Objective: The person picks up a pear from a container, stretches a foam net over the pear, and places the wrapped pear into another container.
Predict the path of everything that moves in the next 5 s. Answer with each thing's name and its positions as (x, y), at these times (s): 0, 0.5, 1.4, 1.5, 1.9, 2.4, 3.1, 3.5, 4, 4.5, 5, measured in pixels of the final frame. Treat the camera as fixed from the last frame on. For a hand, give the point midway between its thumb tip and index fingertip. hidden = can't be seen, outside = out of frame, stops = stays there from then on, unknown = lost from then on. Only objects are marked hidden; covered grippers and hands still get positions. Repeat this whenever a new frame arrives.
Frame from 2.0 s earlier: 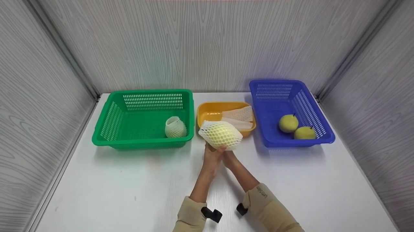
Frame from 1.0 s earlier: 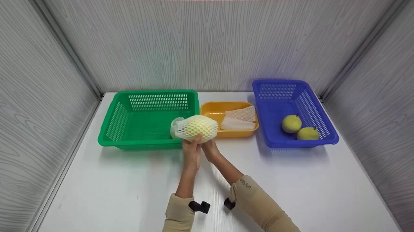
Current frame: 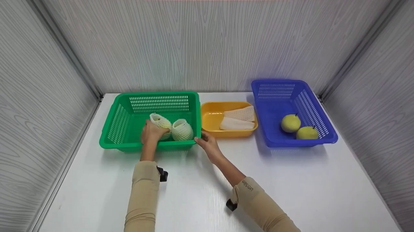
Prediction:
left hand: (156, 122) (156, 124) (158, 120) (156, 117) (153, 112) (154, 113) (221, 123) (257, 130) (267, 131) stops
right hand: (193, 131) (193, 132) (194, 131) (194, 131) (193, 130) (204, 126) (276, 112) (277, 113) (278, 114) (288, 110) (304, 126)

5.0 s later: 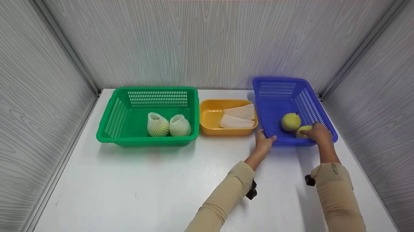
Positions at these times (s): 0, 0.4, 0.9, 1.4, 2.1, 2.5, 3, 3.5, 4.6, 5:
yellow-green pear: (305, 132) (292, 131) (277, 130) (278, 127) (273, 126) (252, 142) (235, 150) (229, 154) (230, 160) (231, 160)
left hand: (267, 130) (267, 130) (267, 130) (267, 131) (260, 130) (245, 139) (230, 146) (225, 150) (225, 156) (225, 156)
right hand: (304, 125) (290, 125) (271, 126) (272, 122) (267, 118) (245, 134) (230, 144) (229, 150) (230, 155) (230, 155)

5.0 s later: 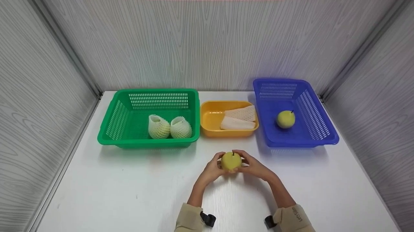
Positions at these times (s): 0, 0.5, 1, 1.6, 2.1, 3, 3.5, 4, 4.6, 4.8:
white foam net sleeve: (237, 124) (237, 124) (237, 124) (236, 124) (231, 126) (233, 118) (238, 114) (241, 115) (242, 118) (241, 119)
left hand: (226, 158) (225, 156) (212, 138) (206, 121) (205, 121) (205, 123) (205, 124) (206, 123) (209, 134) (212, 135)
right hand: (231, 157) (233, 155) (241, 141) (241, 125) (242, 125) (244, 118) (244, 118) (249, 119) (249, 124) (249, 125)

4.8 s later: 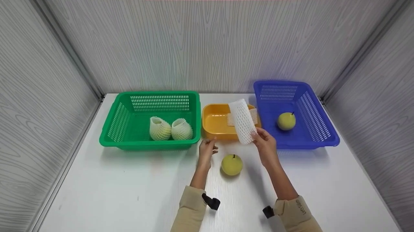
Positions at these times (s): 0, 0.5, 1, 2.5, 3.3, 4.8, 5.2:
white foam net sleeve: (242, 121) (238, 122) (235, 130) (237, 148) (234, 155) stops
left hand: (213, 136) (232, 142) (231, 142) (221, 144) (219, 152) (226, 160) (229, 156)
right hand: (250, 127) (245, 130) (241, 135) (245, 146) (242, 153) (234, 161) (234, 156)

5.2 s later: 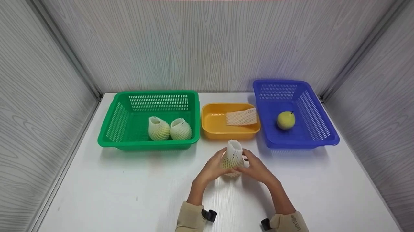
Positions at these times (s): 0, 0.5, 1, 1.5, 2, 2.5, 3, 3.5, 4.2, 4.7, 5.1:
yellow-green pear: (232, 164) (232, 164) (231, 164) (234, 151) (236, 139) (235, 133) (232, 130) (235, 136) (237, 139) (236, 139) (246, 137)
white foam net sleeve: (233, 157) (233, 159) (231, 161) (234, 149) (236, 136) (235, 132) (232, 129) (236, 136) (237, 140) (236, 137) (244, 135)
left hand: (228, 156) (228, 158) (228, 161) (229, 148) (226, 137) (222, 133) (216, 127) (222, 133) (222, 138) (224, 132) (234, 134)
right hand: (233, 156) (232, 158) (232, 160) (236, 148) (239, 136) (243, 130) (243, 130) (244, 129) (245, 130) stops

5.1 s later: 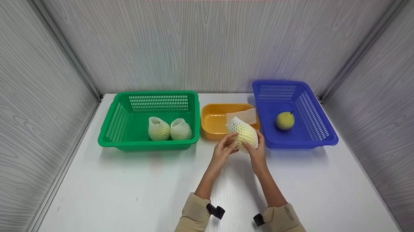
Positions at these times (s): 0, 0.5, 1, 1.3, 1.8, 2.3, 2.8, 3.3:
yellow-green pear: (246, 137) (245, 140) (241, 142) (242, 143) (242, 143) (239, 141) (237, 143) (247, 142)
white foam net sleeve: (244, 135) (244, 138) (241, 142) (241, 143) (242, 143) (239, 142) (236, 141) (246, 140)
left hand: (234, 134) (236, 136) (238, 140) (238, 141) (239, 142) (236, 139) (231, 136) (230, 138)

